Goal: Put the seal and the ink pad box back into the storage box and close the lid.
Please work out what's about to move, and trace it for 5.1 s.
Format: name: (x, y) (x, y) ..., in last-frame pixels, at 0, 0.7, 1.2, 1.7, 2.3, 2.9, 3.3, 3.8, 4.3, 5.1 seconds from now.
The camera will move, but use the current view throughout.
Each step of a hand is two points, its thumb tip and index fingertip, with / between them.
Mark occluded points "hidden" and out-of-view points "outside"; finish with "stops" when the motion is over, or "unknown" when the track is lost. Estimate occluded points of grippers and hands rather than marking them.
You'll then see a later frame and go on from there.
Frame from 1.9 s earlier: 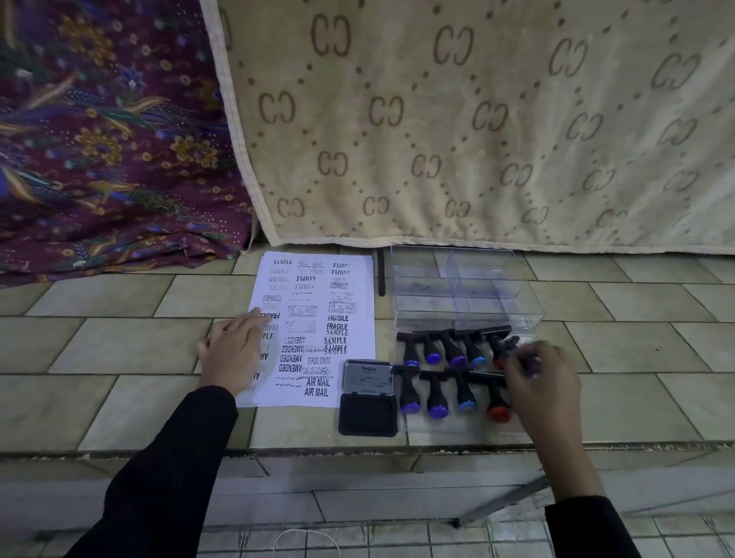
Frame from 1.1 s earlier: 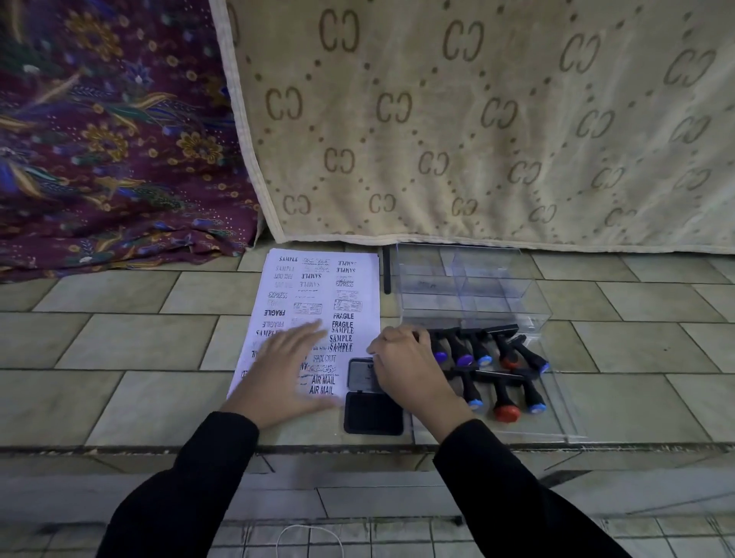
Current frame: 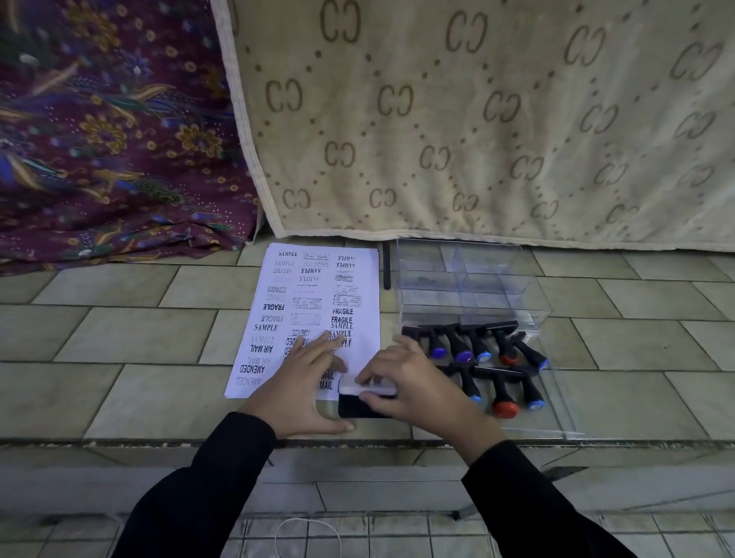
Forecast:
Artline ink pad box: (366, 397) (366, 392) (364, 390) (431, 284) (429, 295) (427, 302) stops
black stamp with purple cap: (413, 387) (413, 387) (413, 387) (413, 387) (413, 387) (413, 387) (413, 387) (413, 390) (412, 387) (404, 260)
black stamp with purple cap: (445, 381) (445, 381) (445, 381) (445, 381) (445, 381) (445, 381) (445, 381) (448, 379) (451, 380) (468, 248)
left hand: (356, 427)/(348, 371) (336, 354)/(344, 364) (328, 340)/(342, 341) (333, 331)/(340, 330) (334, 335)/(341, 330) (337, 333)/(342, 331) (339, 334)/(346, 327) (414, 410)/(419, 388) (417, 398)/(422, 380) (402, 234)/(403, 238)
right hand: (362, 394)/(361, 385) (364, 409)/(358, 371) (363, 405)/(354, 363) (426, 302)/(426, 272) (429, 309)/(426, 288) (428, 308)/(426, 296) (424, 326)/(421, 315) (431, 399)/(446, 378) (441, 398)/(450, 374) (465, 242)/(468, 236)

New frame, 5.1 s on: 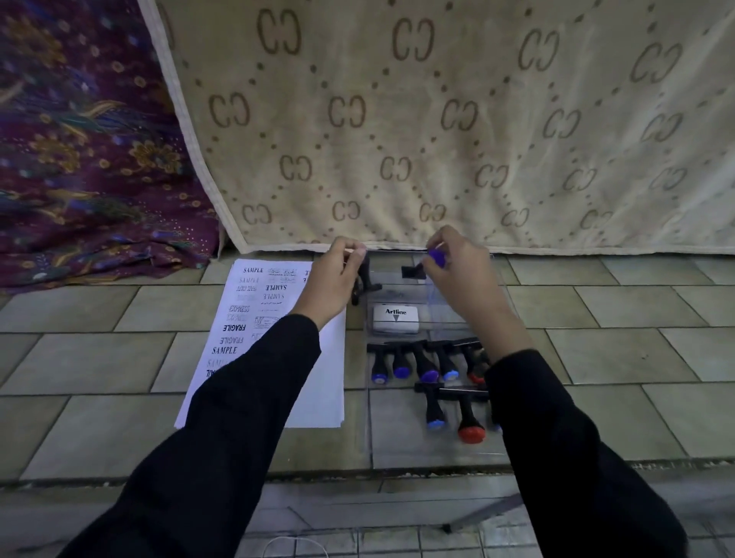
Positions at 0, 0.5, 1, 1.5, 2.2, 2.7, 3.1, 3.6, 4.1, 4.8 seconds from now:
black stamp with purple cap: (364, 276) (384, 264) (392, 270) (388, 275) (381, 283) stops
black stamp with purple cap: (425, 265) (407, 265) (405, 269) (403, 274) (406, 282) stops
black stamp with light blue cap: (434, 407) (434, 407) (434, 407) (434, 407) (437, 415) (436, 415) (431, 375) (398, 245) (392, 267) (394, 272)
large black stamp with red cap: (469, 418) (469, 418) (469, 418) (469, 418) (469, 418) (468, 422) (477, 398) (471, 257) (451, 266) (450, 277)
left hand: (360, 250)/(364, 253) (385, 243)/(388, 246) (386, 260)/(387, 255) (377, 266)/(382, 262) (446, 413)/(438, 384) (447, 438)/(434, 397) (435, 380)/(432, 366) (404, 235)/(399, 237) (394, 249)/(393, 251) (393, 265)/(387, 257)
right hand: (425, 257)/(428, 250) (403, 258)/(409, 251) (407, 263)/(404, 264) (410, 269)/(411, 278) (447, 391)/(465, 383) (457, 432)/(473, 403) (468, 398)/(480, 391) (475, 255)/(479, 252) (457, 244)/(463, 242) (446, 267)/(447, 265)

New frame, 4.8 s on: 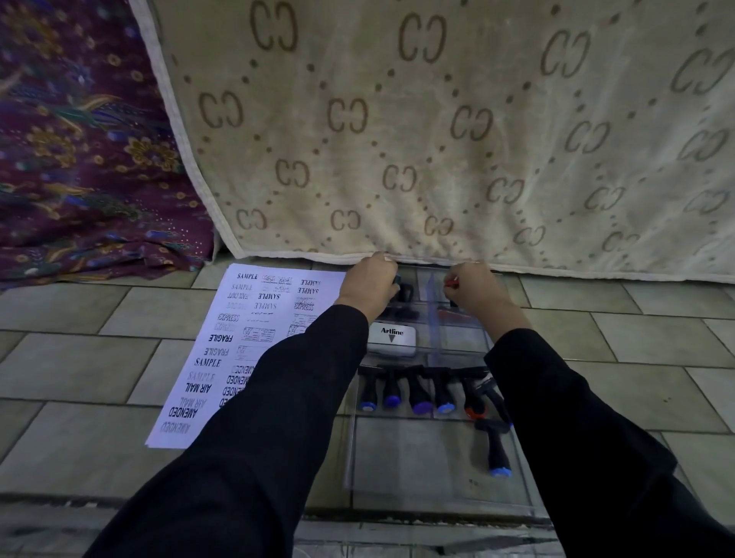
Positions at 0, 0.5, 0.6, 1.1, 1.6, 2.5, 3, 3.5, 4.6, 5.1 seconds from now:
black stamp with blue cap: (496, 450) (496, 450) (496, 450) (496, 450) (488, 436) (516, 309) (486, 286) (484, 291) (485, 307) (485, 307)
black stamp with blue cap: (369, 390) (369, 390) (369, 390) (367, 395) (368, 396) (409, 280) (454, 284) (466, 292) (468, 305) (468, 305)
left hand: (393, 280)/(388, 270) (395, 277)/(392, 271) (399, 277)/(398, 267) (389, 407)/(379, 376) (387, 411)/(378, 379) (421, 283)/(399, 275) (464, 269)/(447, 268) (461, 289)/(456, 280) (404, 400)/(400, 371) (401, 411)/(400, 384)
right hand: (450, 285)/(452, 283) (451, 285)/(451, 282) (453, 283)/(456, 274) (461, 407)/(487, 412) (484, 449)/(496, 428) (519, 309)/(520, 296) (485, 279)/(489, 272) (487, 286)/(485, 281) (411, 401)/(421, 380) (416, 409)/(420, 387)

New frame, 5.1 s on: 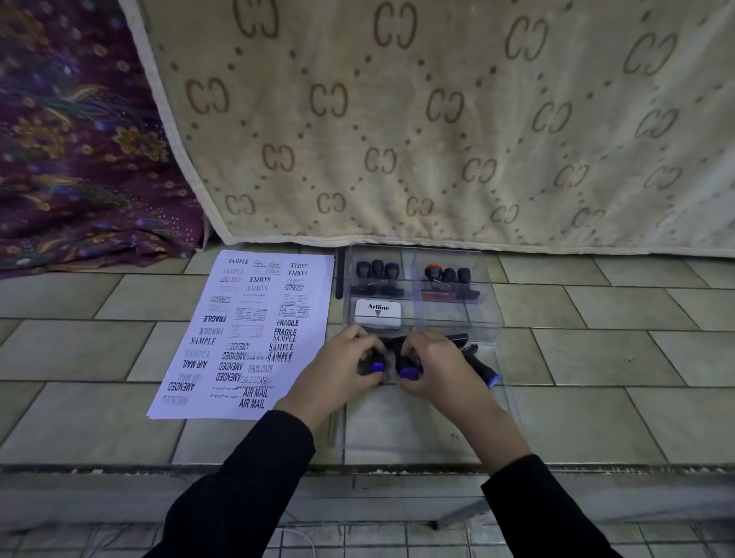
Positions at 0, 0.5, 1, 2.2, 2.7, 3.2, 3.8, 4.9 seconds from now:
black stamp with indigo cap: (376, 360) (378, 343) (431, 269) (435, 307) (428, 315) stops
black stamp with purple cap: (407, 364) (413, 353) (478, 280) (458, 310) stops
black stamp with light blue cap: (428, 360) (428, 360) (428, 360) (428, 360) (428, 360) (431, 369) (431, 352) (445, 304)
black stamp with blue cap: (482, 368) (482, 368) (482, 368) (482, 368) (482, 368) (482, 368) (487, 366) (481, 301)
left hand: (387, 377)/(387, 353) (383, 350)/(379, 332) (441, 266)/(433, 263) (425, 294)/(431, 287) (439, 335)/(432, 322) (439, 374)/(434, 350) (436, 357)/(433, 331) (447, 285)/(442, 285)
right hand: (402, 375)/(405, 355) (405, 363)/(409, 343) (470, 282)/(474, 271) (455, 296)/(459, 297) (472, 304)/(473, 300) (479, 370)/(485, 355) (486, 373)/(489, 354) (471, 297)/(477, 296)

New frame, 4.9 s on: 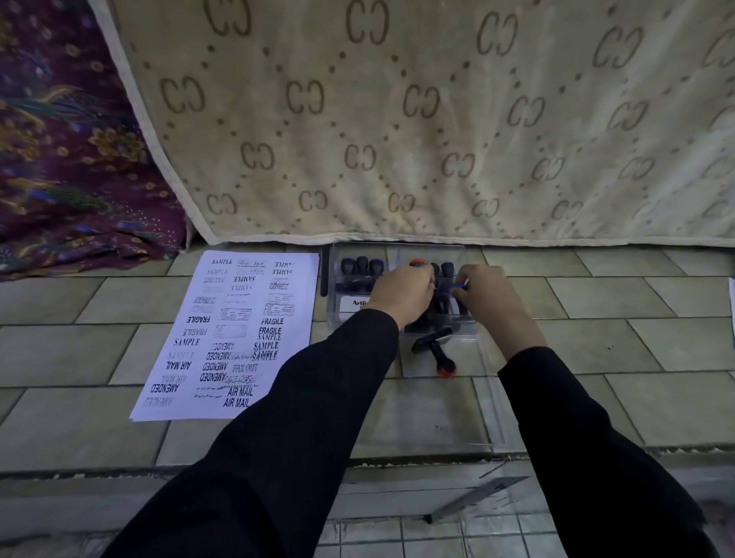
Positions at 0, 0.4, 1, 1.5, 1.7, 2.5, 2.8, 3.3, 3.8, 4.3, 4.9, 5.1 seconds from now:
wide black stamp with red cap: (440, 354) (440, 354) (440, 354) (440, 354) (439, 352) (394, 245) (370, 243) (368, 255) (365, 255) (371, 261) stops
black stamp with blue cap: (462, 293) (458, 299) (456, 304) stops
left hand: (429, 279)/(425, 279) (429, 292)/(415, 278) (416, 272)/(411, 271) (306, 296)/(310, 284) (305, 326)/(307, 316) (302, 338)/(307, 326) (302, 338)/(307, 324) (303, 339)/(307, 327) (302, 337)/(307, 324) (295, 306)/(301, 307) (331, 366)/(324, 363) (321, 367)/(322, 368)
right hand: (454, 291)/(459, 289) (458, 292)/(461, 287) (458, 288)/(458, 287) (434, 348)/(451, 340) (435, 373)/(448, 356) (398, 242)/(411, 230) (375, 250)/(384, 242) (376, 266)/(384, 262) (392, 272)/(378, 258) (424, 274)/(413, 267) (485, 376)/(500, 360) (490, 377)/(493, 366)

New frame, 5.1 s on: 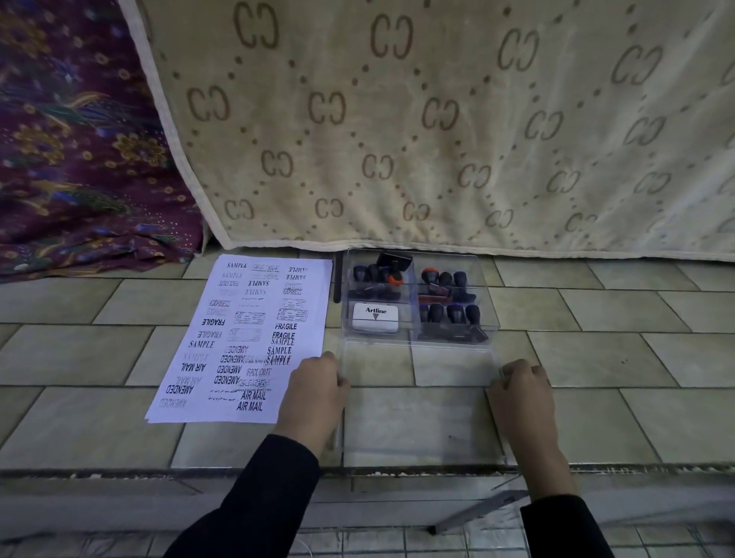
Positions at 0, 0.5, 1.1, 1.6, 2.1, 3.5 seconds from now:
clear plastic storage box lid: (419, 400) (421, 401) (417, 281) (414, 289) (417, 288) (417, 318)
clear plastic storage box with compartments: (416, 298) (416, 298) (416, 298) (416, 298) (416, 298) (416, 330)
left hand: (335, 374)/(335, 374) (343, 385)/(341, 384) (334, 274)/(337, 268) (339, 272)/(342, 268) (347, 276)/(348, 278) (340, 307)/(338, 301)
right hand: (504, 388)/(507, 377) (516, 392)/(509, 378) (493, 267)/(493, 269) (482, 273)/(481, 269) (491, 278)/(486, 276) (493, 306)/(489, 309)

